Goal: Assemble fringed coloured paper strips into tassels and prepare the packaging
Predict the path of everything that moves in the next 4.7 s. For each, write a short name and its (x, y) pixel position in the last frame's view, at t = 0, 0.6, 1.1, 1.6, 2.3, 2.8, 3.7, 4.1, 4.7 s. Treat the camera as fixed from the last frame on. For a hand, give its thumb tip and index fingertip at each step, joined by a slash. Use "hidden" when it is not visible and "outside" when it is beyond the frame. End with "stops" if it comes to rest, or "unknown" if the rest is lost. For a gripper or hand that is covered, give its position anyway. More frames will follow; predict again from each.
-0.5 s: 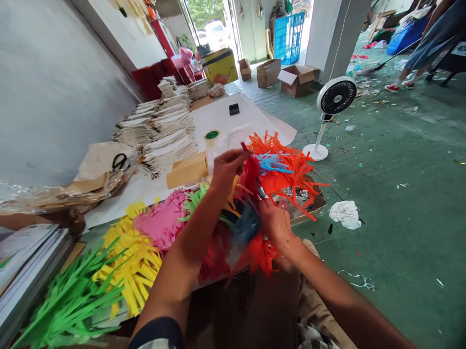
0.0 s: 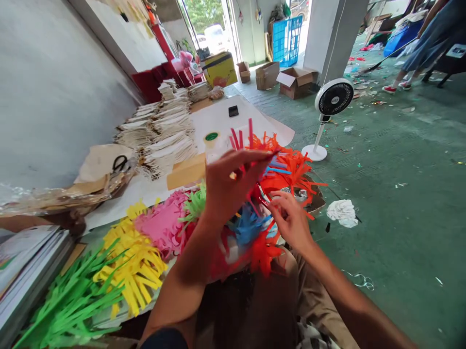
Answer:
multicoloured tassel bunch on white string: (259, 238) (275, 251) stops
red paper tassel: (251, 160) (277, 225) (275, 227) (274, 228) (278, 236) (280, 235) (279, 235) (278, 237) (275, 241)
left hand: (263, 159)/(267, 153) (291, 221)/(287, 215) (288, 221)/(283, 217) (287, 219)/(282, 216) (282, 211)/(275, 213) (286, 215)/(278, 214) (284, 210)/(279, 214) (284, 212)/(282, 215) (287, 212)/(286, 213)
right hand: (270, 206)/(268, 208) (293, 215)/(291, 216) (288, 215)/(287, 218) (287, 214)/(286, 218) (286, 218)/(287, 224) (285, 217)/(287, 225) (287, 220)/(288, 226) (286, 216)/(287, 223) (290, 214)/(288, 216)

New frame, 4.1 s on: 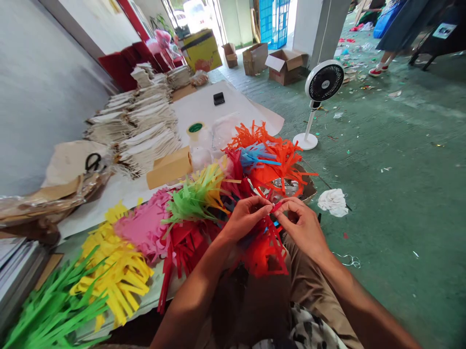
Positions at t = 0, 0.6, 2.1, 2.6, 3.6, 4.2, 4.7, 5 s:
multicoloured tassel bunch on white string: (264, 250) (266, 250) (241, 247) (228, 251) (235, 258) (253, 255) stops
red paper tassel: (269, 233) (266, 237) (228, 240) (215, 245) (223, 256) hidden hidden hidden
pink paper tassel: (234, 165) (234, 165) (234, 165) (226, 186) (226, 190) (256, 205) stops
left hand: (274, 207)/(273, 209) (277, 207)/(277, 208) (245, 197)/(245, 199) (230, 189)/(234, 187) (256, 188)/(262, 180) (273, 202)/(271, 201) (269, 202)/(266, 200) (267, 201)/(265, 199)
right hand: (277, 211)/(278, 217) (280, 209)/(279, 210) (276, 207)/(277, 216) (237, 200)/(235, 201) (252, 202)/(251, 205) (276, 197)/(274, 198) (271, 198)/(270, 198) (271, 199)/(269, 198)

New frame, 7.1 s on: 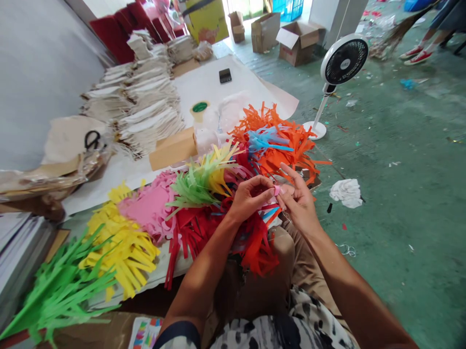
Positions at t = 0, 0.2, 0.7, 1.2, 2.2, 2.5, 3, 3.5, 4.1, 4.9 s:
multicoloured tassel bunch on white string: (258, 242) (259, 243) (261, 241) (267, 238) (249, 253) (249, 250) (251, 248) (263, 249) stops
pink paper tassel: (264, 200) (264, 200) (266, 198) (267, 203) (223, 248) (222, 246) (224, 246) (235, 248) (237, 244) (238, 242)
yellow paper tassel: (218, 163) (218, 163) (218, 163) (218, 163) (216, 162) (205, 159) (148, 121) (262, 209) (258, 208) (256, 207)
left hand: (280, 192)/(273, 192) (279, 191)/(275, 191) (269, 181)/(266, 183) (277, 192)/(276, 183) (226, 191)/(231, 195) (206, 165)/(207, 165) (157, 126)/(161, 119) (271, 202)/(268, 198) (265, 198)/(264, 196) (267, 190)/(261, 197)
right hand: (280, 189)/(280, 167) (280, 188)/(278, 168) (283, 185)/(272, 183) (280, 185)/(280, 189) (264, 195)/(267, 204) (263, 195)/(267, 205) (268, 194)/(269, 202) (274, 193)/(271, 192) (270, 194)/(267, 195) (270, 195)/(269, 203)

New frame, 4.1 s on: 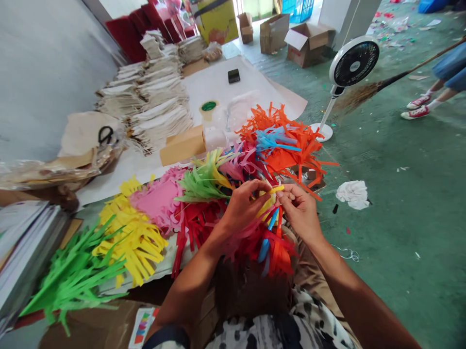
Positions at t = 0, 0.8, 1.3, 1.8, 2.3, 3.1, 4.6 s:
pink paper tassel: (244, 238) (245, 237) (245, 244) (249, 244) (255, 249) (242, 258) (247, 255)
yellow paper tassel: (267, 204) (264, 202) (267, 201) (268, 206) (260, 219) (244, 228) (255, 226)
light green paper tassel: (199, 182) (199, 182) (199, 182) (199, 182) (199, 182) (198, 177) (269, 195)
left hand: (272, 195)/(271, 194) (274, 188)/(268, 194) (276, 200)/(272, 204) (278, 207)/(273, 208) (261, 230)/(261, 220) (196, 173)/(194, 170) (284, 195)/(276, 190)
right hand: (277, 192)/(274, 192) (277, 193)/(275, 201) (281, 195)/(276, 191) (277, 193)/(277, 197) (287, 186)/(285, 193) (285, 187)/(283, 194) (285, 190)/(282, 193)

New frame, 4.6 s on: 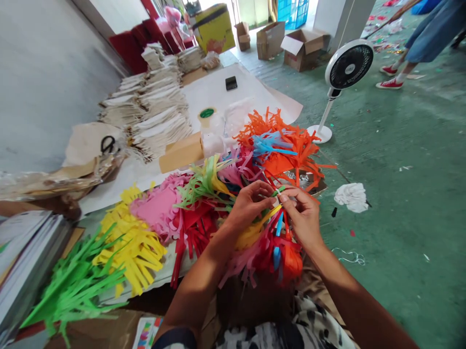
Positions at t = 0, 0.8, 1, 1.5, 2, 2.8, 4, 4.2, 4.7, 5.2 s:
multicoloured tassel bunch on white string: (269, 249) (269, 249) (269, 250) (269, 250) (268, 251) (269, 251) (287, 281) (286, 288) (231, 242) (247, 234)
pink paper tassel: (245, 262) (245, 262) (245, 262) (246, 262) (246, 261) (246, 262) (263, 284) (257, 292) hidden hidden
yellow paper tassel: (251, 233) (249, 235) (249, 235) (248, 236) (249, 234) (249, 235) (284, 239) (280, 243) (240, 220) (249, 206)
orange paper tassel: hidden hidden hidden hidden hidden hidden hidden hidden (283, 166) (303, 164)
left hand: (281, 200)/(272, 195) (276, 189)/(271, 196) (272, 186)/(268, 196) (273, 187)/(267, 199) (276, 193)/(269, 200) (277, 192)/(274, 193) (318, 271)/(303, 244) (314, 282)/(298, 265) (242, 231)/(242, 229) (302, 178)/(300, 181)
right hand: (281, 195)/(279, 198) (280, 195)/(278, 199) (279, 196)/(276, 200) (276, 195)/(274, 200) (277, 195)/(275, 200) (276, 197)/(276, 200) (298, 226)/(294, 223) (304, 226)/(301, 221) (292, 214)/(286, 220) (294, 202)/(289, 211)

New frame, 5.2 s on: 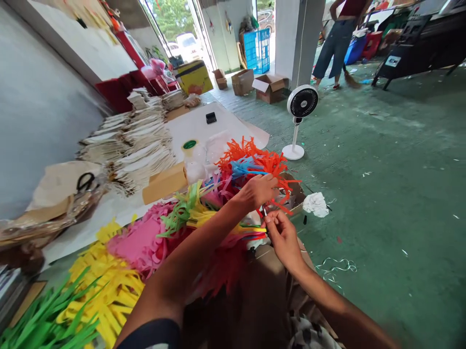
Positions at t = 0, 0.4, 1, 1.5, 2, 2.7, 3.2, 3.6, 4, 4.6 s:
yellow paper tassel: (229, 225) (232, 225) (228, 230) (223, 227) (221, 225) (218, 227) (219, 226) (216, 225) stops
orange paper tassel: (271, 182) (266, 175) (243, 205) (249, 209) (247, 213) stops
left hand: (274, 194)/(273, 197) (270, 164)/(274, 165) (244, 187)/(240, 182) (257, 200)/(251, 199) (260, 212)/(257, 208) (259, 215)/(257, 211) (257, 214)/(253, 211) (256, 213)/(253, 211) (252, 209)/(252, 207) (254, 212)/(253, 211)
right hand: (267, 216)/(265, 225) (265, 216)/(264, 225) (265, 218)/(265, 225) (269, 217)/(268, 222) (262, 209)/(261, 212) (260, 212)/(260, 211) (260, 211)/(259, 208) (259, 211)/(259, 212) (260, 214)/(263, 205) (256, 212)/(263, 196)

